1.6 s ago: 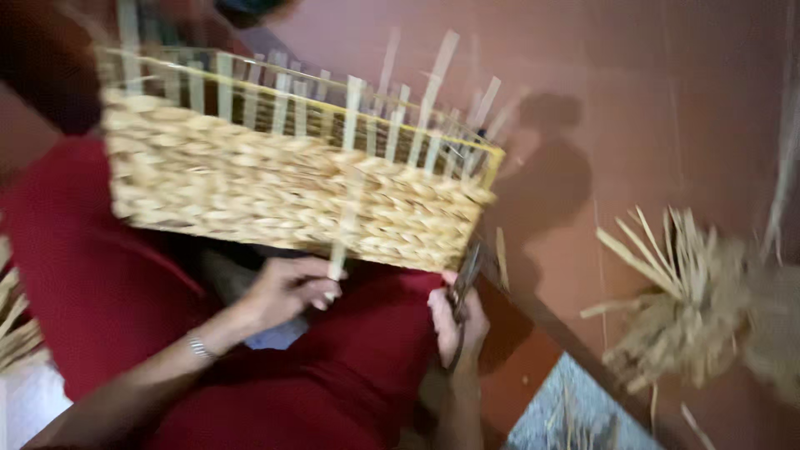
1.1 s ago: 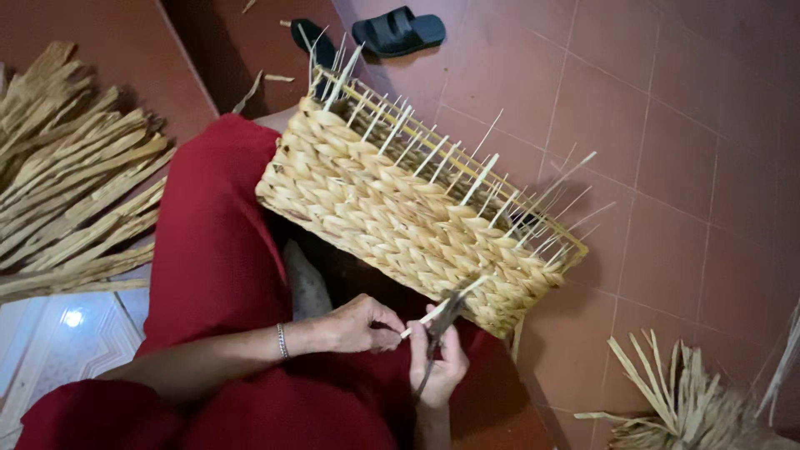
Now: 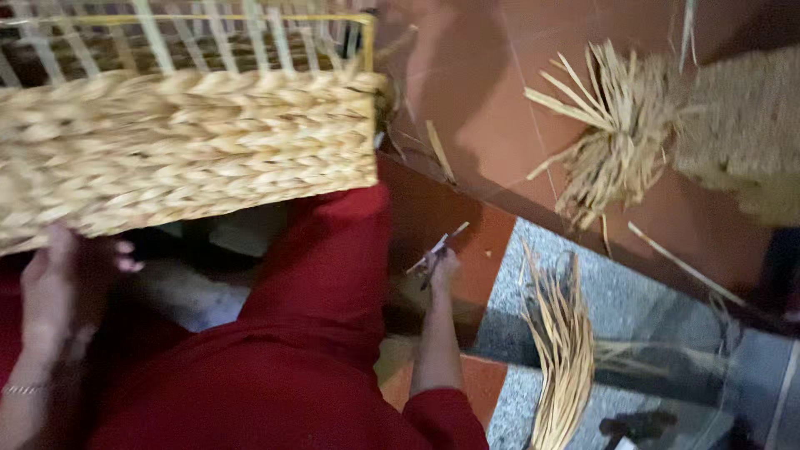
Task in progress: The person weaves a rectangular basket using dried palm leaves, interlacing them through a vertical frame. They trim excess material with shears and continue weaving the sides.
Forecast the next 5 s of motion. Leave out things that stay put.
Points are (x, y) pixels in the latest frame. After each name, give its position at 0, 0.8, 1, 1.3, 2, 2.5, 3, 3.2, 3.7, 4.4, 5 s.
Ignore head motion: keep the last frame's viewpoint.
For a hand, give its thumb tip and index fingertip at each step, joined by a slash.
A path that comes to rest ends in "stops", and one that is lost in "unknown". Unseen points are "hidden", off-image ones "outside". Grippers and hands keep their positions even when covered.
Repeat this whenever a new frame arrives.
rectangular woven basket: (188, 131) (168, 130) (166, 121) (154, 110) (205, 92) (183, 153) (184, 155) (173, 158) (131, 140) (10, 121) (10, 78)
metal shears: (432, 260) (420, 263) (421, 258) (424, 252) (431, 238) stops
short pale stick piece: (440, 246) (443, 221) (447, 216) stops
left hand: (51, 211)/(99, 217) (139, 221)/(161, 230) (130, 200)/(127, 199) outside outside outside outside outside outside outside outside
right hand: (425, 238)/(432, 236) (425, 215)/(437, 211) (417, 147)/(419, 142) (391, 102)/(376, 107) (311, 187)/(347, 98) (153, 303)/(163, 254) (112, 350)/(81, 287) (114, 330)/(69, 288) (41, 325)/outside outside (25, 199)/(37, 201)

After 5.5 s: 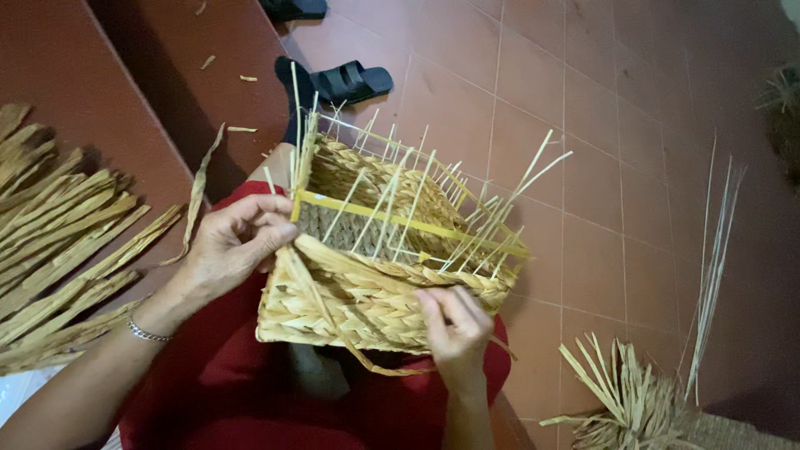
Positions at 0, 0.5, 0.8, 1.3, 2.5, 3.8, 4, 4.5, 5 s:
rectangular woven basket: (388, 250) (392, 242) (367, 240) (369, 286) (369, 286) (369, 286) (369, 286) (369, 286) (377, 277)
long dried palm leaf strip: hidden (84, 273) (75, 273) (109, 283) (180, 344) (408, 389) (393, 399) (491, 375) (662, 433)
left hand: (283, 231)/(292, 210) (55, 239)/(53, 234) (114, 238)/(101, 234) (143, 260)/(148, 246) (184, 321)/(193, 303) (389, 409)/(374, 428) (371, 424)/(353, 442) (326, 425)/(310, 427) (246, 279)/(272, 255)
right hand: (426, 297)/(429, 294) (430, 288)/(450, 273) (398, 301)/(409, 290) (286, 347)/(286, 339) (183, 365)/(186, 329) (539, 337)/(524, 326) (569, 330)/(558, 318) (677, 339)/(665, 327) (730, 273)/(735, 255)

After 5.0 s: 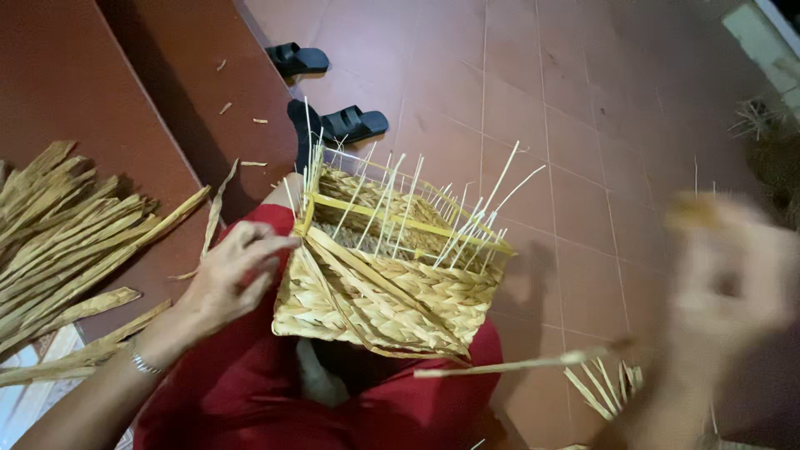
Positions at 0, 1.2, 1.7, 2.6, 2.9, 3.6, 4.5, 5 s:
rectangular woven basket: (385, 262) (380, 248) (379, 246) (374, 242) (376, 241) (380, 246) stops
long dried palm leaf strip: (612, 350) (484, 311) (424, 270) (440, 292) (441, 308) (437, 331) (410, 267) (414, 270)
left hand: (275, 272)/(297, 250) (312, 252)/(335, 214) (299, 268)/(318, 237) (294, 263)/(307, 232) (312, 254)/(321, 225) (325, 230)/(317, 217) (320, 253)/(310, 239) (337, 245)/(344, 212)
right hand: (642, 220)/(644, 207) (376, 268)/(378, 241) (384, 245)/(383, 240) (325, 236)/(325, 232) (331, 245)/(329, 230) (334, 250)/(333, 247) (375, 250)/(380, 249) (368, 283)/(384, 272)

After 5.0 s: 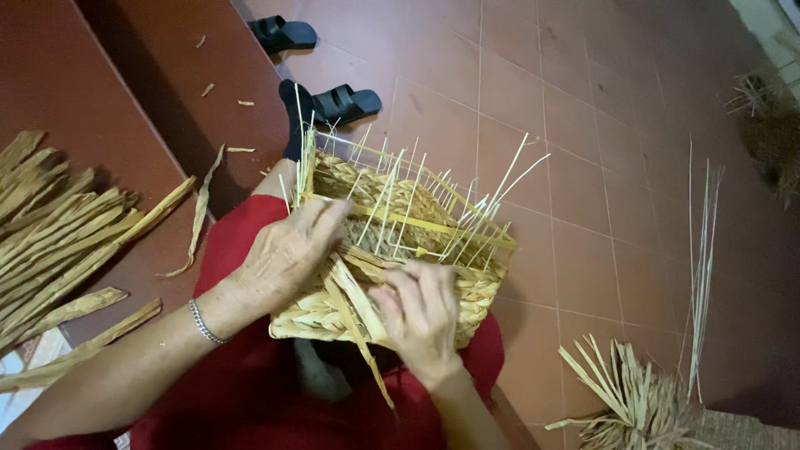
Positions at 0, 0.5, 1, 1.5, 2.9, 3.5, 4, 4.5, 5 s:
long dried palm leaf strip: (419, 273) hidden hidden hidden hidden (461, 283) (485, 293) (482, 291) hidden
left hand: (337, 247)/(344, 213) (328, 261)/(363, 236) (361, 233)/(355, 243) (355, 229)/(349, 249) (341, 268)/(342, 251) (361, 237)/(358, 229) (353, 244)/(355, 225) (365, 253)/(376, 246) (352, 279)/(389, 250)
right hand: (371, 287)/(388, 275) (402, 292)/(407, 272) (411, 271)/(421, 259) (392, 287)/(371, 250) (371, 254)/(394, 254) (515, 301)/(521, 319) (567, 295)/(587, 298) (398, 297)/(402, 278) (408, 279)/(405, 267)

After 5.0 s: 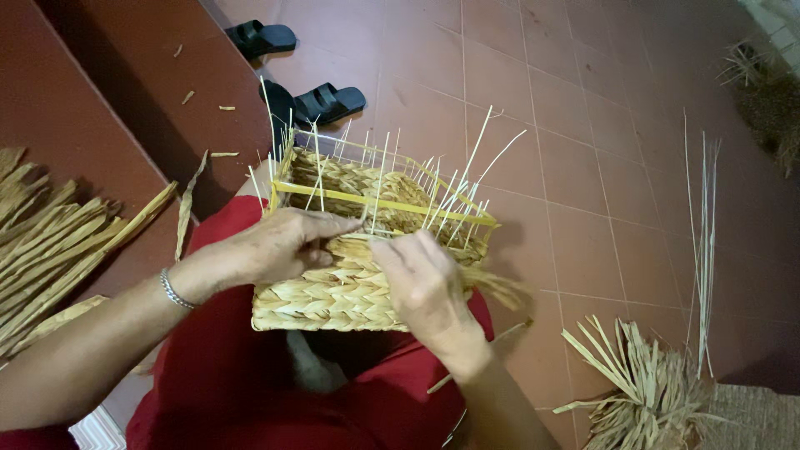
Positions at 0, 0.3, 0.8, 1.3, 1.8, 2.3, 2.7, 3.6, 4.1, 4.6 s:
left hand: (327, 260)/(361, 229) (346, 277)/(352, 242) (343, 263)/(347, 246) (345, 242)/(340, 226) (337, 234)/(350, 207) (365, 231)/(359, 223) (340, 261)/(379, 238) (360, 254)/(362, 243) (374, 231)/(373, 213) (368, 238)/(367, 234)
right hand: (377, 253)/(372, 240) (389, 244)/(392, 239) (383, 240)/(391, 232) (375, 256)/(387, 261) (402, 269)/(413, 264) (411, 296)/(421, 291) (431, 259)/(437, 256) (393, 246)/(418, 252) (480, 288)/(490, 303) (427, 300)/(438, 282)

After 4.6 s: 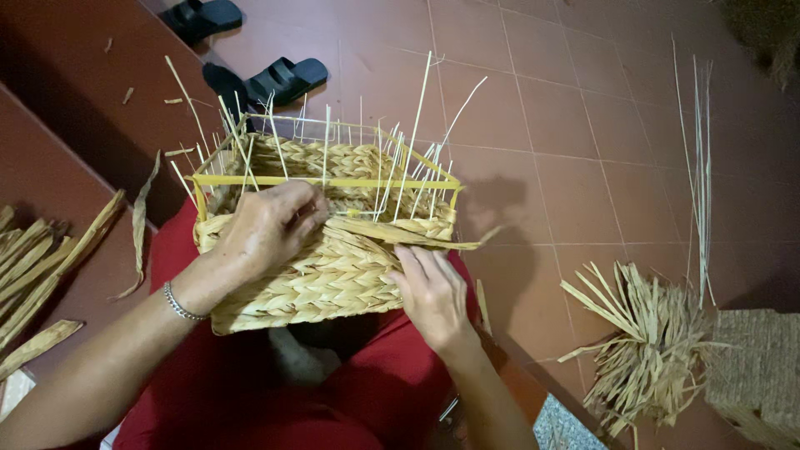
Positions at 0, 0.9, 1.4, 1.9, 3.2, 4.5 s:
rectangular woven basket: (325, 235) (325, 225) (324, 216) (329, 208) stops
left hand: (322, 217)/(319, 212) (332, 247)/(332, 222) (296, 248)/(313, 224) (314, 178)/(329, 179) (338, 167)/(325, 170) (375, 191)/(381, 196)
right hand: (395, 272)/(404, 252) (388, 247)/(387, 245) (345, 229)/(348, 231) (340, 230)/(353, 231) (347, 234)/(352, 220) (320, 232)/(341, 201)

